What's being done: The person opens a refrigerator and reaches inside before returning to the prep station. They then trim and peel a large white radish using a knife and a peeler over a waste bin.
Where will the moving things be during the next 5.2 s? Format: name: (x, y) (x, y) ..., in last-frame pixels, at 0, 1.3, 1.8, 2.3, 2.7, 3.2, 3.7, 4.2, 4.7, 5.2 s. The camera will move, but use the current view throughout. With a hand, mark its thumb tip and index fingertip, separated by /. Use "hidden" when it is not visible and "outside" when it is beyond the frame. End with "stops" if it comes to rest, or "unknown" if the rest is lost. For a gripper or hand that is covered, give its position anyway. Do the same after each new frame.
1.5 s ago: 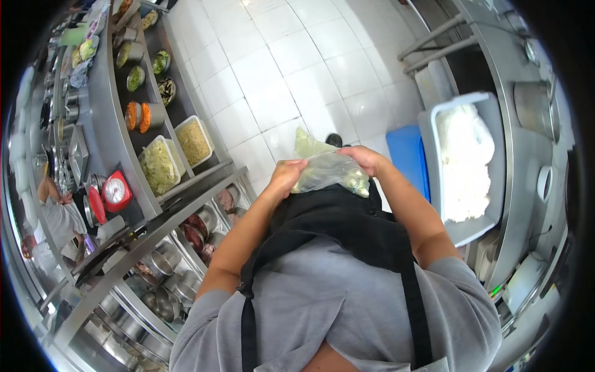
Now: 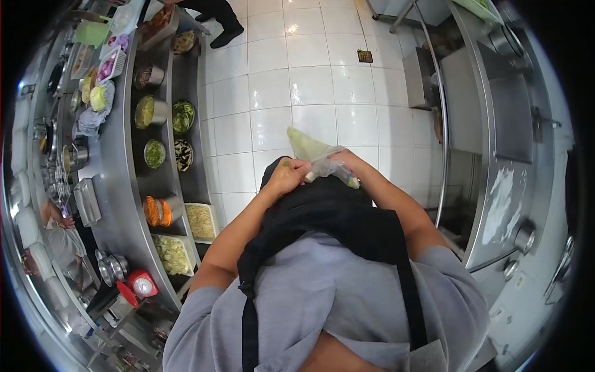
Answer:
clear bag of chopped green vegetables: (321, 158) outside outside outside outside outside outside outside outside outside
left hand: (310, 166)/(313, 171) outside outside outside outside outside outside outside outside outside
right hand: (326, 157)/(324, 159) outside outside outside outside outside outside outside outside outside

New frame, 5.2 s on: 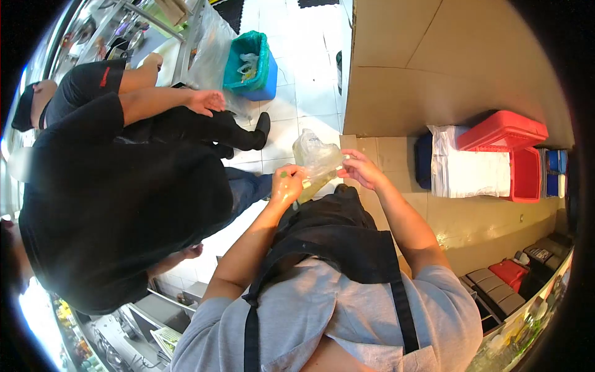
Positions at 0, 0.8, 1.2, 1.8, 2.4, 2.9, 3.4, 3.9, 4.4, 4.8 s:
clear bag of chopped green vegetables: (316, 166) (307, 185) (298, 184) (259, 149) (229, 84) (231, 56) (216, 44) (237, 18) outside outside
empty clear plastic bag: hidden hidden hidden hidden hidden (282, 76) (263, 40) (248, 61) stops
left hand: (301, 170)/(303, 172) (283, 184)/(284, 186) (269, 176)/(272, 179) (247, 140)/(251, 145) (222, 81)/(225, 84) (217, 57)/(224, 56) (209, 52)/(215, 52) (227, 22)/(232, 22) outside outside
right hand: (344, 161)/(339, 155) (323, 157)/(325, 154) (318, 163)/(319, 157) (263, 137)/(263, 133) (243, 77)/(240, 75) (228, 36)/(230, 36) outside/(240, 2) (270, 20)/(273, 24) outside outside

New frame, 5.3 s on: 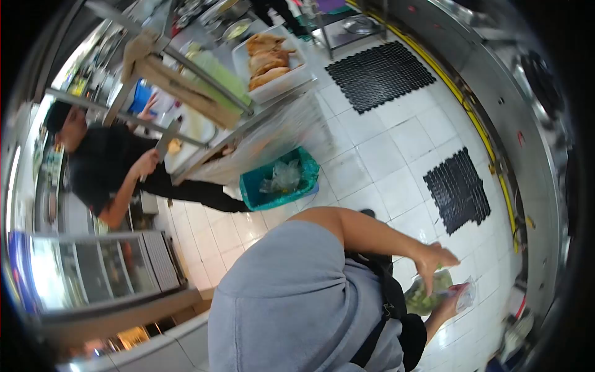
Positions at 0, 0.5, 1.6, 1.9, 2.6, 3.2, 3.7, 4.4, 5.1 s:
clear bag of chopped green vegetables: (430, 294) (493, 310) outside hidden hidden hidden hidden hidden hidden
left hand: (426, 294)/(457, 264) (488, 319)/(495, 320) outside unknown
right hand: (467, 284)/(455, 288) (520, 295)/(522, 293) unknown

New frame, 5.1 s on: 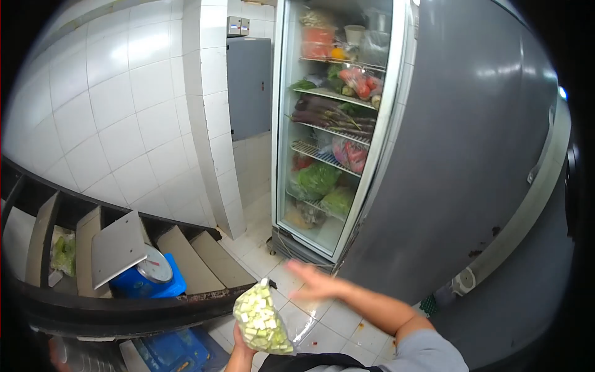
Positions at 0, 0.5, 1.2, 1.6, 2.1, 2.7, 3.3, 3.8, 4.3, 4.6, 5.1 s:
clear bag of chopped green vegetables: (261, 321) (219, 286) (275, 246) (280, 231) (320, 97) (316, 78) hidden hidden hidden hidden hidden
glass refrigerator door: (335, 126) (335, 124) (297, 117) (245, 114) (241, 115) (229, 128) (287, 168) (296, 183) stops
left hand: (240, 311)/(259, 301) (204, 284)/(214, 273) (256, 237)/(277, 232) (276, 231)/(271, 224) (267, 145)/(261, 119) (256, 155)/(258, 136) (298, 206)/(272, 179) outside outside outside unknown
right hand: (293, 296)/(290, 264) (368, 139)/(386, 140) (294, 175)/(313, 163) (300, 248)/(306, 219) (335, 89)/(323, 87) (316, 82)/(323, 84) (355, 135)/(355, 109) (254, 233)/(247, 227) (281, 341)/(284, 336) outside outside

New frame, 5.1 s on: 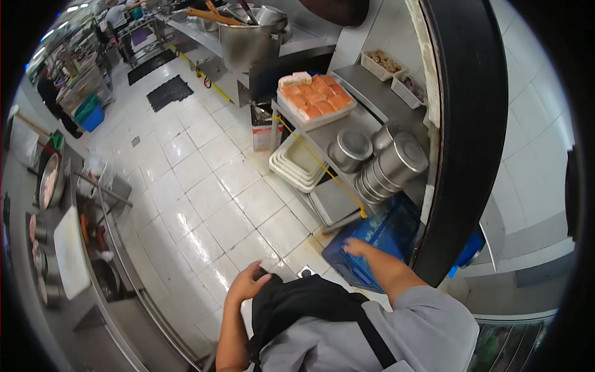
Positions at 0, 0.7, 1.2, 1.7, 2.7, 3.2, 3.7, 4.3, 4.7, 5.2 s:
left hand: (270, 278)/(259, 261) (163, 204)/(163, 209) (127, 180)/(129, 184) (102, 139)/(103, 143) (78, 128)/(79, 130) (77, 125)/(78, 130) (52, 128)/(52, 130) (43, 147)/(44, 148) (22, 154)/(22, 156) unknown
right hand: (342, 247)/(342, 241) (265, 161)/(277, 172) (209, 117)/(208, 115) (189, 99)/(194, 97) (121, 85)/(122, 86) (83, 93)/(84, 94) (82, 102)/(83, 101) (55, 125)/(56, 126) (55, 126)/(56, 126) (43, 129)/(45, 129)

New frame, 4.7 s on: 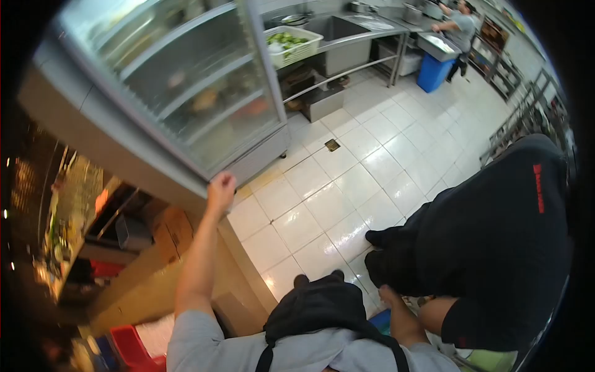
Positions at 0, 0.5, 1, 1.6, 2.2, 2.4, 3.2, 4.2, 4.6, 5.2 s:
left hand: (235, 180)/(232, 177) (212, 49)/(202, 40) (330, 53)/(329, 43) (331, 84)/(329, 85) (435, 82)/(434, 83) (425, 77)/(422, 77) (460, 69)/(458, 70) (485, 73)/(483, 73) (492, 79)/(491, 78) (503, 85)/(502, 85)
right hand: (379, 290)/(378, 293) (378, 232)/(380, 232) (377, 244)/(373, 246) (412, 166)/(411, 170) (447, 133)/(446, 141) (452, 137)/(458, 142) (479, 113)/(488, 119) (495, 107)/(494, 108) (511, 109)/(510, 110) (519, 105)/(518, 107)

